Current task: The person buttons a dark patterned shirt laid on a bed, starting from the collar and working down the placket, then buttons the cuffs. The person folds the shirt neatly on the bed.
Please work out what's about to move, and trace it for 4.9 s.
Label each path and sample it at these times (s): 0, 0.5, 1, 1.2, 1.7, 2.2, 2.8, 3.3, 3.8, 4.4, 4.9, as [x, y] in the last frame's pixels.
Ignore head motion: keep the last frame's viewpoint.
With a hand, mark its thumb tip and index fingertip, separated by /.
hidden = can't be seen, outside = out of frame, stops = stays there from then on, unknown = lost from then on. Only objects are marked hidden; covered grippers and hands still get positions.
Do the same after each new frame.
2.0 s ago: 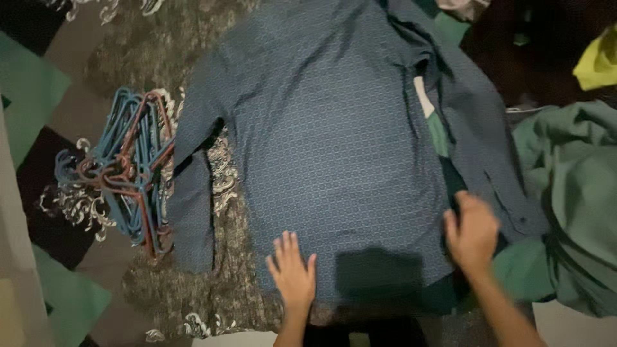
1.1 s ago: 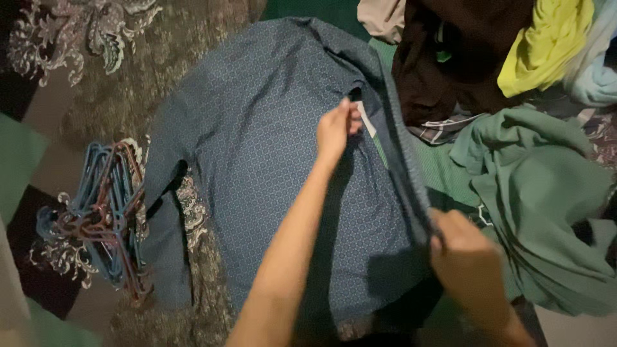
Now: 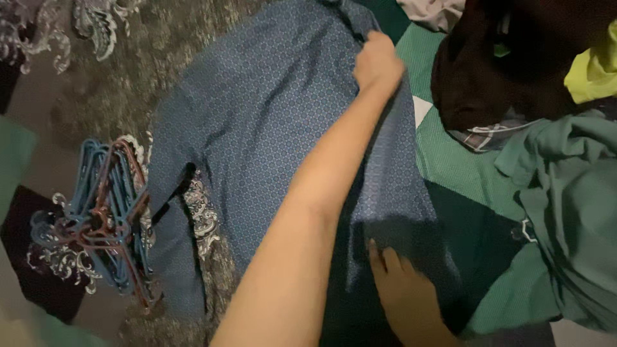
blue patterned long-sleeved shirt: [294, 159] [303, 158] [297, 154] [299, 153] [295, 154] [304, 159] [308, 151] [270, 141] [275, 139] [272, 146] [288, 144]
left hand: [393, 55]/[372, 44] [335, 39]/[332, 36] [318, 39]/[303, 7] [325, 46]/[316, 15] [372, 67]/[353, 32] [323, 110]/[301, 81] [163, 283]/[146, 284] [233, 292]/[225, 274] [196, 284]/[178, 291] [272, 303]/[264, 298] [259, 293]/[233, 287]
right hand: [386, 281]/[371, 244] [388, 274]/[371, 244] [382, 289]/[376, 255] [370, 282]/[380, 248] [356, 228]/[372, 196] [366, 247]/[378, 212] [220, 219]/[213, 193] [167, 168]/[180, 177] [199, 174]/[210, 171] [152, 184]/[173, 161] [179, 111]/[176, 120]

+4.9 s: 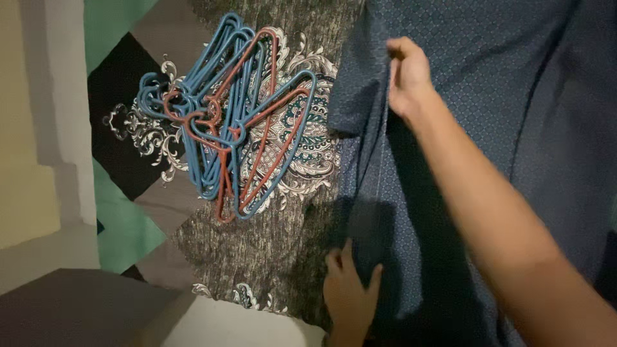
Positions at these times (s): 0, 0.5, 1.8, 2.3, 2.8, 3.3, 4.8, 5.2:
blue patterned long-sleeved shirt: [472, 130] [480, 140] [471, 158] [470, 154] [467, 158] [475, 146] [462, 152] [458, 151]
left hand: [377, 266]/[345, 245] [368, 291]/[378, 270] [338, 270]/[324, 246] [371, 273]/[349, 242] [374, 279]/[361, 249] [410, 135]/[398, 102] [403, 233]/[388, 204] [368, 249]/[350, 224]
right hand: [388, 38]/[377, 47] [403, 55]/[401, 51] [389, 125]/[388, 87] [407, 116]/[421, 82] [372, 142]/[385, 105] [518, 140]/[566, 115] [479, 234]/[511, 209] [471, 273]/[500, 248]

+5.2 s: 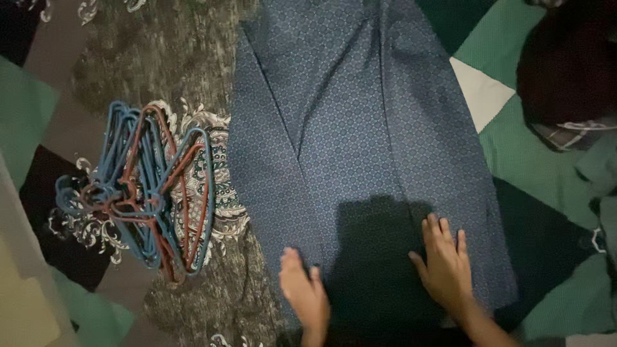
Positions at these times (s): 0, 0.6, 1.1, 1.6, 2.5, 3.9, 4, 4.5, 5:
blue patterned long-sleeved shirt: [357, 149] [359, 151] [359, 151] [356, 150] [355, 149] [349, 152] [348, 152] [361, 148] [378, 142]
left hand: [315, 268]/[289, 252] [288, 271]/[273, 272] [294, 278]/[275, 279] [296, 288]/[291, 284] [296, 288]/[285, 292] [273, 243]/[250, 231] [273, 244]/[249, 232] [298, 277]/[276, 264] [378, 323]/[363, 289]
right hand: [412, 253]/[426, 220] [472, 190]/[509, 176] [455, 248]/[480, 235] [430, 305]/[432, 272] [309, 186]/[310, 166] [415, 151]/[428, 135] [335, 144]/[338, 132] [256, 143]/[254, 116] [334, 118]/[331, 94]

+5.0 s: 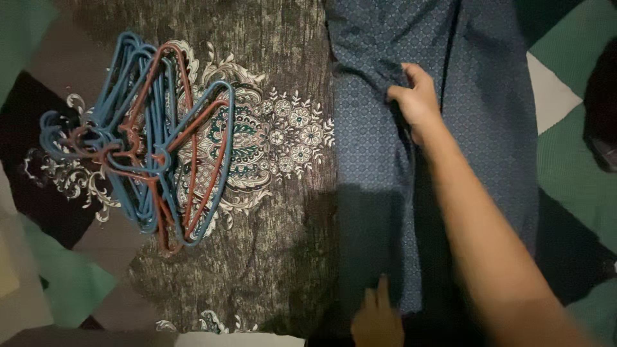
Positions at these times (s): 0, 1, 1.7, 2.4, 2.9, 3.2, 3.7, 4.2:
blue patterned long-sleeved shirt: [429, 130] [442, 122] [423, 120] [412, 123] [397, 124] [404, 122] [407, 121] [375, 142]
left hand: [390, 315]/[378, 279] [453, 276]/[429, 241] [544, 273]/[536, 256] [400, 291]/[389, 276] [398, 273]/[377, 263] [428, 212]/[418, 182] [438, 180]/[417, 146] [412, 252]/[405, 228]
right hand: [388, 96]/[388, 68] [415, 106]/[436, 71] [492, 44]/[518, 22] [410, 60]/[437, 0] unknown

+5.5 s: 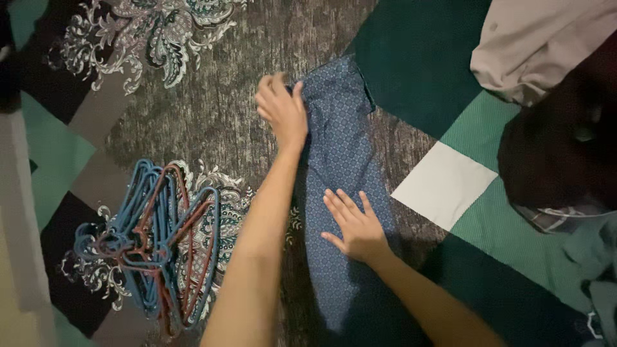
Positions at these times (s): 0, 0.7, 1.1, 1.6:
blue patterned long-sleeved shirt: [347, 198] [348, 205] [349, 204] [355, 211]
left hand: [302, 85]/[289, 79] [333, 116]/[325, 95] [373, 291]/[387, 262] [312, 311]/[307, 284]
right hand: [323, 233]/[327, 196] [343, 315]/[326, 276] outside [367, 337]/[353, 320]

